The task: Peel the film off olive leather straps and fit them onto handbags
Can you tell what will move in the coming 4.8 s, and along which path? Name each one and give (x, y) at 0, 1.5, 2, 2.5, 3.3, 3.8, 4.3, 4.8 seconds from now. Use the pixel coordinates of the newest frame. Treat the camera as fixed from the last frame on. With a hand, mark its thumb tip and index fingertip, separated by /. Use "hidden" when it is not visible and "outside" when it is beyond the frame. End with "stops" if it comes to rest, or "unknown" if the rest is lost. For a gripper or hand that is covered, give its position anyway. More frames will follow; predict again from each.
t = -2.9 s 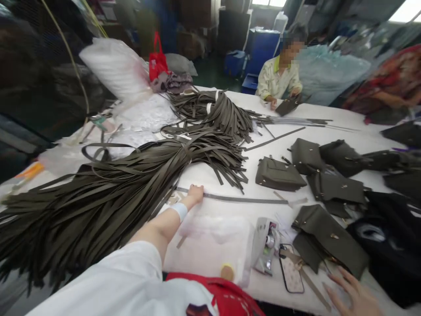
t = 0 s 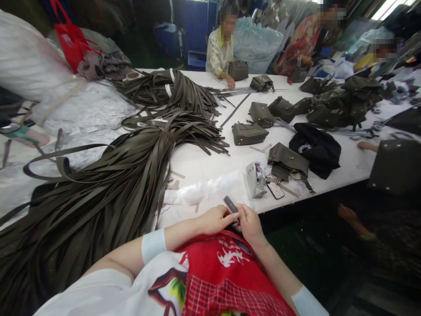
olive leather strap in clear film sleeve: (234, 212) (226, 190) (224, 193) (239, 217) (281, 204) (247, 204) (265, 192) (251, 188)
left hand: (237, 215)/(235, 219) (226, 193)/(239, 190) (228, 192)/(241, 198) (236, 217)/(228, 227) (255, 200)/(252, 208) (252, 174)/(258, 185) (255, 196)/(249, 210) (247, 176)/(242, 174)
right hand: (241, 206)/(238, 216) (233, 201)/(233, 210) (233, 202)/(232, 206) (241, 219)/(245, 227) (299, 208)/(282, 221) (238, 216)/(230, 222) (280, 201)/(278, 196) (265, 217)/(254, 228)

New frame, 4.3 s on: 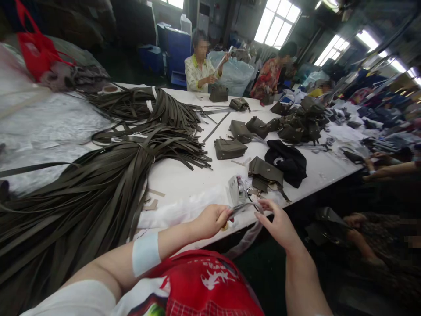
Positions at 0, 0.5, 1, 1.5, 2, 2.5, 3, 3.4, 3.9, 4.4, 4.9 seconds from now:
olive leather strap in clear film sleeve: (245, 206) (231, 204) (234, 204) (214, 167) (231, 211) (217, 193) (191, 161) (206, 182) (212, 215) (216, 209) (209, 214)
left hand: (235, 211)/(231, 226) (225, 193)/(222, 190) (233, 188)/(237, 216) (193, 153)/(210, 162) (229, 210)/(220, 212) (208, 179)/(211, 205) (171, 149)/(190, 155) (215, 202)/(213, 195) (216, 194)/(215, 218) (217, 199)/(218, 194) (202, 197)/(211, 197)
right hand: (258, 214)/(256, 208) (244, 232)/(235, 246) (232, 215)/(233, 203) (230, 218)/(224, 216) (242, 222)/(234, 234) (227, 216)/(228, 210) (221, 220)/(216, 221) (228, 237)/(218, 244) (231, 215)/(231, 227) (218, 218)/(218, 222) (211, 215)/(210, 212)

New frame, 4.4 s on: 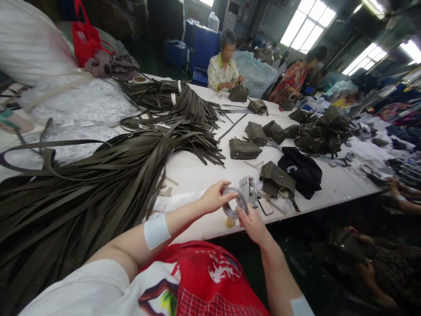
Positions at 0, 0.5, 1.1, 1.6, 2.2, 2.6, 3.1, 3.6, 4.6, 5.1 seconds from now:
olive leather strap in clear film sleeve: (234, 203) (226, 206) (184, 251) (168, 262) (172, 259) (175, 252) (190, 242) (192, 241) (196, 243) (196, 239)
thin white paper strip: hidden hidden hidden hidden hidden (187, 208) (207, 236) (197, 228) (202, 220) (201, 218)
left hand: (238, 193)/(237, 189) (223, 189)/(228, 191) (184, 231)/(187, 238) (167, 240)/(166, 251) (176, 235)/(178, 243) (179, 228)/(187, 234) (195, 221)/(201, 228) (197, 220)/(201, 228) (200, 227)/(204, 233) (200, 224)/(198, 221)
right hand: (236, 211)/(234, 215) (228, 207)/(225, 205) (197, 226)/(199, 232) (188, 223)/(189, 221) (185, 226)/(187, 224) (209, 201)/(208, 202) (224, 226)/(225, 231) (205, 227)/(202, 228) (200, 218)/(199, 226) (202, 217)/(202, 224)

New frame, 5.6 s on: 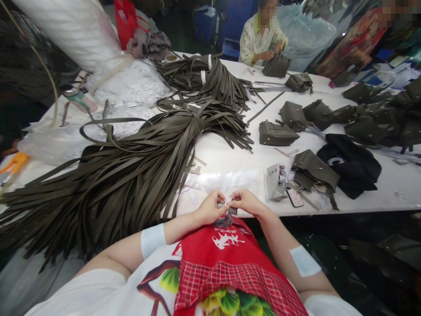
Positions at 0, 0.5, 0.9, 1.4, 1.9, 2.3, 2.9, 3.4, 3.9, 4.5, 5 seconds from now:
olive leather strap in clear film sleeve: (224, 215) (223, 210) (233, 203) (251, 197) (260, 194) (262, 191) (264, 191) (257, 188) (279, 196) (315, 200) (330, 187)
thin white paper strip: (228, 203) (225, 205) (237, 198) (257, 191) (265, 188) (266, 187) (267, 189) (261, 186) (281, 199) (316, 199) (330, 185)
left hand: (228, 208)/(224, 201) (228, 213)/(226, 211) (239, 195)/(240, 197) (258, 192)/(256, 192) (265, 189)/(263, 190) (271, 189)/(265, 187) (271, 192)/(264, 188) (259, 187)/(257, 183) (277, 199)/(282, 194) (313, 197)/(309, 197) (336, 187)/(325, 190)
right hand: (227, 205)/(229, 204) (228, 205)/(224, 205) (242, 203)/(233, 194) (288, 189)/(287, 191) (284, 197)/(283, 200) (282, 200)/(281, 204) (265, 196)/(263, 202) (256, 194)/(251, 195) (270, 196)/(266, 199) (316, 202)/(309, 202) (332, 194)/(328, 192)

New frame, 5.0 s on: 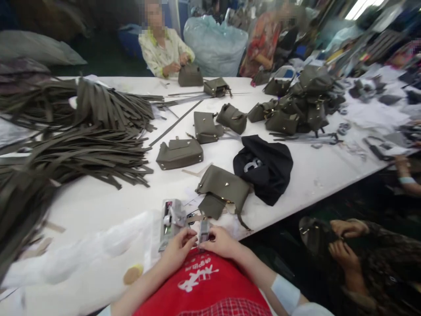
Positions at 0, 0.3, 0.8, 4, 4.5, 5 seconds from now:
olive leather strap in clear film sleeve: (203, 232) (242, 179) (258, 170) hidden hidden hidden
thin white paper strip: (204, 227) (241, 178) hidden hidden hidden hidden
left hand: (200, 237)/(199, 237) (205, 216)/(203, 219) (200, 214)/(199, 217) outside outside outside
right hand: (203, 244)/(202, 240) (238, 185)/(239, 182) (256, 177)/(260, 176) unknown

